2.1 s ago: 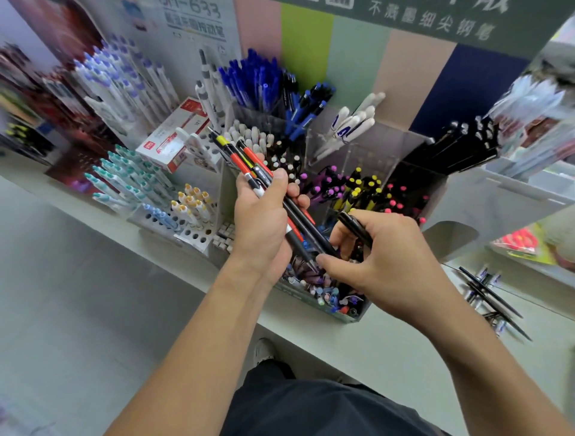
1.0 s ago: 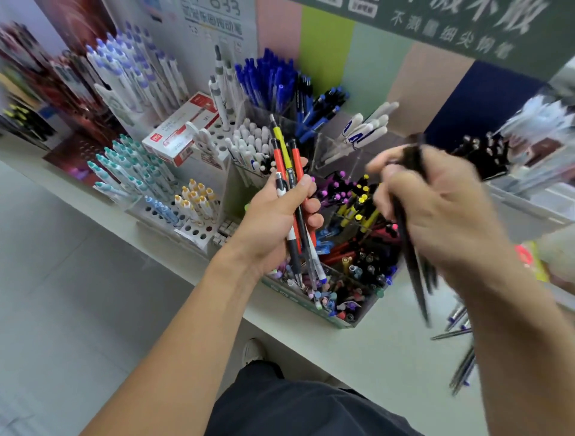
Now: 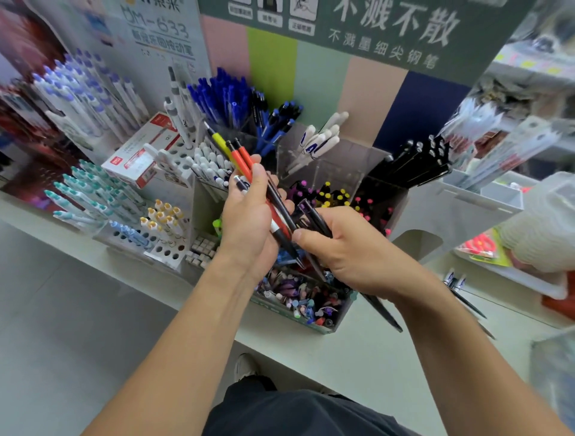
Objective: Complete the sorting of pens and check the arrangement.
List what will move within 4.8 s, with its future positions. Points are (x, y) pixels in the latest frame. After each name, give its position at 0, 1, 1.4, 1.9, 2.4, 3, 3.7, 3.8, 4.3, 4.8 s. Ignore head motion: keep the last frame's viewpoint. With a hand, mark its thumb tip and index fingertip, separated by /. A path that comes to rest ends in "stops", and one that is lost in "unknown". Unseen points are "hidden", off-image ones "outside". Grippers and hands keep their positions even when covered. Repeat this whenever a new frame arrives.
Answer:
bunch of slim black pens: (343, 261) (535, 78) (449, 107) (426, 139) (426, 139) hidden hidden hidden hidden hidden
pair of red pens: (262, 189) (300, 198) (294, 203) (294, 212) (292, 217) (347, 218) (313, 262) stops
yellow and black pen: (235, 162) (293, 156) (290, 161) (294, 166) (288, 172) (256, 201) (267, 222) (269, 218) (387, 199) (329, 217)
white pen with black grip: (270, 220) (295, 236) (288, 241) (282, 248) (268, 249) (243, 270) (240, 282) (239, 278) (246, 262) (273, 276)
white pen with blue clip: hidden (306, 252) (299, 258) (292, 262) (272, 258) (249, 274) (247, 290) (246, 287) (252, 271) (280, 280)
left hand: (260, 163)/(261, 154) (323, 180)/(323, 177) (317, 183)/(313, 187) (315, 190)/(314, 189) (303, 196)/(302, 203) (265, 212)/(268, 228) (265, 236)/(279, 236) (264, 234)/(279, 233) (274, 211)/(282, 226) (279, 245)/(301, 226)
right hand: (294, 232)/(312, 250) outside/(546, 31) (436, 54)/(413, 94) (396, 111)/(452, 72) (385, 144)/(400, 110) (376, 181)/(376, 185) (308, 254)/(311, 245) (307, 257)/(312, 236) (397, 179)/(396, 183) (335, 206)/(339, 205)

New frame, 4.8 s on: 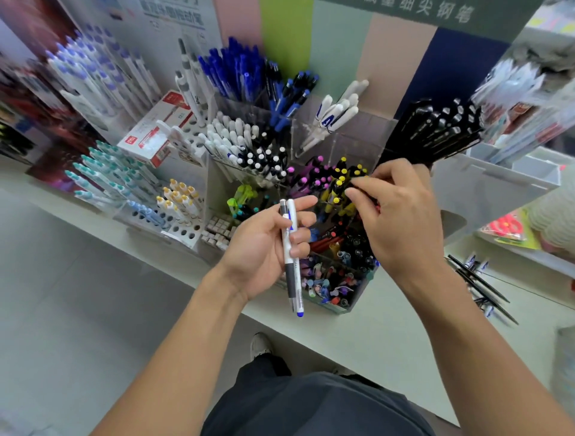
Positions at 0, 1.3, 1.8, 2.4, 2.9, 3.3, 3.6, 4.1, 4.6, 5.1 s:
white pen with black grip: (288, 253) (264, 193) (285, 162) (264, 146) hidden hidden hidden hidden hidden hidden
handful of black pens: (483, 289) (483, 289) (483, 289) (483, 289) (483, 289) (483, 289) (483, 289) (483, 289) (562, 316) (533, 304)
bunch of white pens with blue clips: (476, 271) (476, 271) (476, 271) (476, 271) (476, 271) (476, 271) (476, 271) (476, 271) (556, 296) (547, 293)
left hand: (295, 222)/(316, 203) (261, 192)/(270, 164) (245, 183)/(249, 176) (243, 180)/(233, 153) (244, 189)/(229, 153) (248, 189)/(240, 158) (308, 203)/(306, 192) (470, 311)/(448, 277) (459, 275)/(460, 268) (473, 299)/(439, 261)
right hand: (353, 182)/(358, 181) (269, 159)/(276, 157) (308, 160)/(307, 148) (255, 120)/(273, 126) (270, 134)/(272, 145) (262, 162)/(261, 149) (386, 174)/(370, 166) (468, 332)/(496, 343) (463, 299)/(484, 313) (492, 323)/(490, 316)

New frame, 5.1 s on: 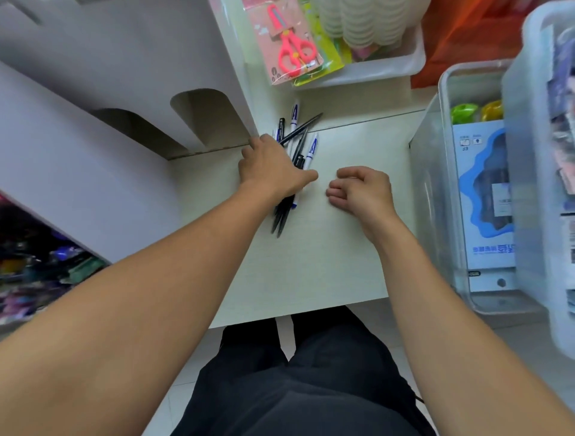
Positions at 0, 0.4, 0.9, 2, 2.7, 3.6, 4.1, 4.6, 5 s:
handful of black pens: (289, 175) (290, 170) (239, 205) outside outside hidden outside outside outside
bunch of white pens with blue clips: (287, 153) (293, 148) (245, 190) outside outside outside outside outside outside
left hand: (313, 170)/(266, 147) (282, 161)/(277, 146) (254, 200)/(250, 197) outside outside outside unknown
right hand: (339, 186)/(337, 177) (354, 193)/(347, 189) (290, 231)/(298, 208) unknown

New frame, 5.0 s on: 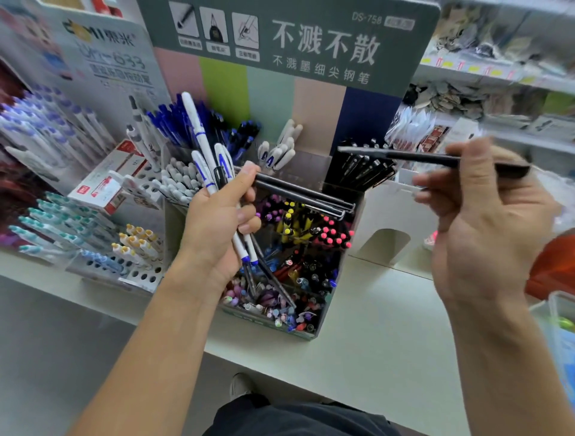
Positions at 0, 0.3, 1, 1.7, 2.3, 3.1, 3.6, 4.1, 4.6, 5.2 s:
handful of black pens: (301, 195) (323, 188) (341, 168) (348, 149) (328, 160) hidden hidden hidden hidden hidden
bunch of white pens with blue clips: (223, 184) (240, 184) (253, 183) (255, 182) (196, 176) (222, 179) (216, 178) (248, 183) (297, 185) (281, 202)
pair of slim black pens: (261, 256) (286, 249) (292, 244) (281, 252) (265, 208) (281, 169) (262, 199) (313, 182) (329, 203) (439, 102)
single black pen: (250, 199) (245, 191) (261, 189) (257, 191) hidden hidden hidden hidden hidden hidden
left hand: (253, 166)/(253, 177) (266, 160)/(268, 169) (278, 159)/(282, 164) (272, 152)/(276, 167) (178, 138)/(202, 157) (219, 150)/(238, 168) (219, 146)/(242, 159) (284, 168)/(283, 176) (340, 202)/(309, 212) (311, 195)/(311, 209)
right hand: (473, 142)/(445, 152) (376, 170)/(343, 186) (373, 168)/(380, 161) (343, 129)/(346, 139) (279, 233)/(285, 210) (307, 209)/(301, 191) (289, 242)/(286, 222) (329, 225)/(323, 209) (340, 173)/(331, 173) (453, 70)/(448, 73)

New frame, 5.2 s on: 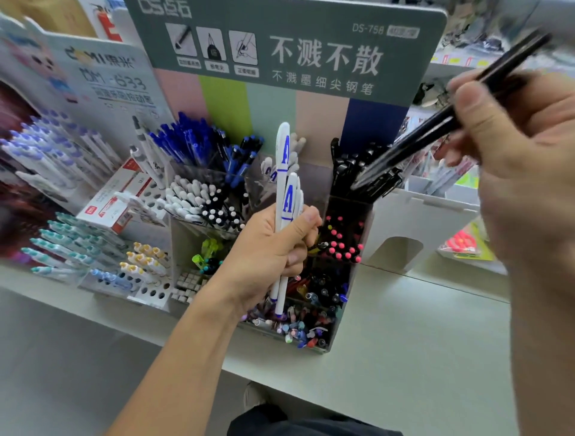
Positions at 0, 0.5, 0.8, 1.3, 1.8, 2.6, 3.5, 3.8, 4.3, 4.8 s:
bunch of white pens with blue clips: (286, 220) (276, 239) (261, 235) (254, 237) (259, 233) (252, 218) (246, 206) (249, 199) (268, 141) (253, 182)
pair of slim black pens: (449, 117) (370, 108) (386, 117) (351, 160) hidden hidden hidden hidden hidden hidden
single black pen: hidden (281, 226) (264, 232) (268, 227) (407, 84) hidden hidden hidden hidden hidden
left hand: (317, 213)/(316, 227) (302, 224)/(327, 218) (283, 227)/(302, 220) (283, 237)/(284, 233) (280, 210)/(298, 225) (290, 226)/(283, 222) (258, 227)/(228, 247) (264, 214)/(239, 236) (216, 209)/(205, 199) (208, 218)/(191, 199)
right hand: (464, 81)/(458, 84) (365, 103)/(379, 49) (388, 90)/(382, 75) (333, 133)/(336, 131) (460, 3)/(453, 46) (263, 181)/(264, 174) (259, 189)/(252, 185) (249, 179)/(247, 186) (266, 99)/(272, 98) (250, 154)/(265, 143)

